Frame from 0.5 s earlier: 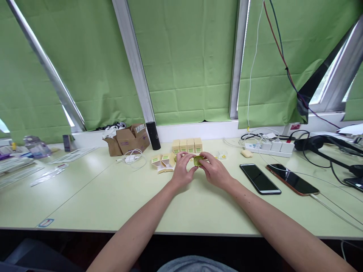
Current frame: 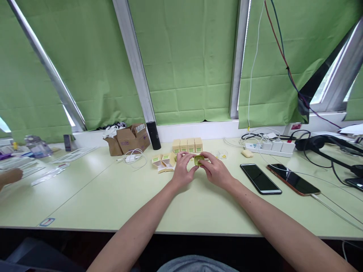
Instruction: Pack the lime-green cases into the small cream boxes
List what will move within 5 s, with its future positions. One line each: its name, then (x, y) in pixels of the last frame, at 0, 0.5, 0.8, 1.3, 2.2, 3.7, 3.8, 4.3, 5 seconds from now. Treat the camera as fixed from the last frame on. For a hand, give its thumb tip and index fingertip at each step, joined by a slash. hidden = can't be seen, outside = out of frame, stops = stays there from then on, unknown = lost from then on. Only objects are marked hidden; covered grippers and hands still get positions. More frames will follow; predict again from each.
lime-green case: (199, 160) (198, 160) (199, 159) (200, 160) (200, 159) (191, 158) stops
left hand: (197, 166)/(197, 156) (197, 165)/(197, 156) (197, 165)/(197, 155) (196, 163)/(197, 159) (197, 165)/(196, 153) (192, 165)/(190, 154) stops
right hand: (204, 164)/(198, 163) (204, 164)/(196, 161) (204, 164)/(197, 161) (205, 159)/(203, 159) (203, 166)/(202, 157) (209, 160)/(205, 157) (208, 159)/(204, 157) (207, 153)/(206, 152) (205, 156)/(205, 155)

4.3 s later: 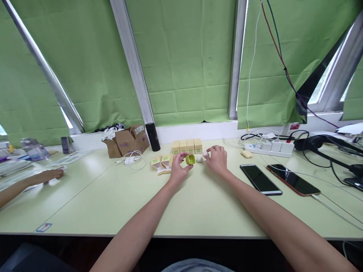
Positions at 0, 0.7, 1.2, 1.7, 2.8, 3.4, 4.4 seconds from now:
lime-green case: (191, 159) (191, 160) (191, 160) (192, 161) (194, 164) stops
small white insert: (205, 157) (204, 160) (207, 160) (202, 159) (201, 163) (201, 163) (198, 164)
left hand: (192, 165)/(187, 155) (193, 166)/(188, 156) (193, 167)/(189, 156) (192, 167)/(190, 157) (197, 169)/(195, 159) (198, 170)/(195, 160) (195, 162)/(199, 167)
right hand: (207, 155)/(206, 153) (205, 158)/(205, 156) (202, 163)/(205, 158) (201, 162)/(202, 156) (200, 162)/(200, 163) (200, 161)/(199, 163) (200, 167)/(195, 159)

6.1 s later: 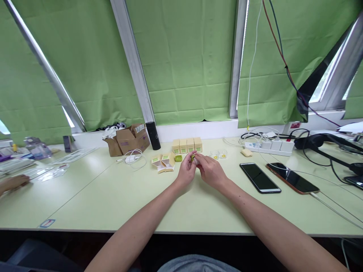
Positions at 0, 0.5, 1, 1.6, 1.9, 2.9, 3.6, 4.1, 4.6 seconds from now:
left hand: (198, 159)/(197, 151) (201, 161)/(199, 153) (200, 161)/(200, 154) (199, 160)/(197, 151) (199, 160)/(196, 151) (194, 164)/(198, 156) (197, 163)/(196, 154) (197, 158)/(196, 157) (193, 156)/(194, 159)
right hand: (200, 163)/(193, 158) (201, 164)/(195, 161) (201, 164)/(195, 161) (200, 165)/(197, 154) (201, 165)/(198, 154) (200, 156)/(200, 157) (204, 153)/(202, 162) (203, 156)/(201, 162) (228, 158)/(224, 151)

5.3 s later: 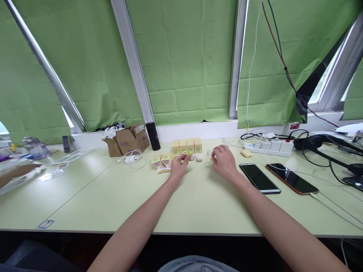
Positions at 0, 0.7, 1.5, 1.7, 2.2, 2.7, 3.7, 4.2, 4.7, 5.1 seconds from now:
lime-green case: (186, 156) (184, 156) (184, 156) (185, 156) (190, 157) (193, 158) (194, 160) (195, 161) stops
clear plastic cover with yellow sticker: (212, 160) (199, 169) (200, 162) (200, 164) (198, 165) (197, 163) (197, 165) (196, 166) (196, 166) (197, 160)
left hand: (190, 154)/(190, 157) (189, 153)/(188, 156) (187, 153)/(188, 156) (189, 153)/(189, 156) (192, 157)/(192, 158) (194, 158)/(194, 160) stops
right hand: (216, 159)/(212, 158) (200, 172)/(199, 164) (203, 162)/(201, 155) (201, 166)/(201, 156) (200, 166)/(200, 158) (200, 165)/(199, 159) (199, 169)/(199, 159) (197, 171)/(197, 158) (196, 172)/(198, 158) (197, 167)/(200, 156)

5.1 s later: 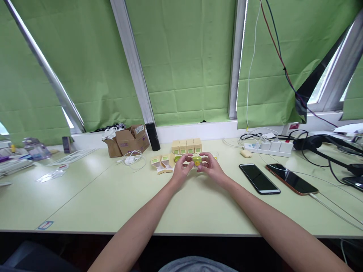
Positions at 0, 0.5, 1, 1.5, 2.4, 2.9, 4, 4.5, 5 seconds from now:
lime-green case: (197, 160) (197, 161) (197, 159) (200, 158) (199, 160) (198, 162) (197, 168) stops
clear plastic cover with yellow sticker: (197, 161) (197, 162) (197, 161) (200, 161) (199, 163) (197, 164) (197, 173) stops
left hand: (195, 161)/(193, 156) (196, 162)/(195, 157) (196, 161)/(195, 156) (192, 159)/(192, 155) (196, 163)/(194, 155) (199, 169)/(197, 158) (197, 173)/(199, 165) (192, 162)/(192, 159) (172, 160)/(168, 153)
right hand: (197, 167)/(200, 156) (197, 166)/(199, 157) (198, 164)/(199, 156) (204, 160)/(203, 152) (202, 165)/(204, 152) (200, 169)/(202, 152) (207, 161)/(208, 154) stops

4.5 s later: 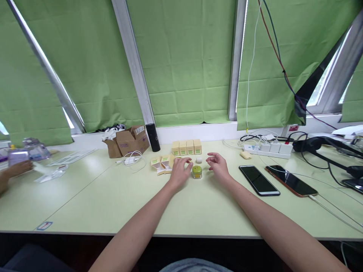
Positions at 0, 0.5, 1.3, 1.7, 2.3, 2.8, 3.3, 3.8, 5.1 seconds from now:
small open cream box: (166, 162) (166, 162) (166, 162) (166, 162) (171, 159) (170, 158) (175, 149) (200, 150) (199, 166)
left hand: (192, 163)/(192, 160) (173, 161)/(168, 154) (168, 159)/(165, 154) (170, 160)/(164, 155) (169, 162)/(165, 157) (169, 162)/(164, 156) (176, 156)/(170, 150) (196, 165)/(195, 156) (191, 166)/(193, 160)
right hand: (207, 162)/(208, 155) (207, 161)/(208, 155) (208, 161)/(208, 156) (208, 162)/(207, 156) (207, 162)/(207, 156) (207, 162)/(207, 156) (205, 160)/(205, 155) (197, 160)/(201, 154) (210, 163)/(206, 151)

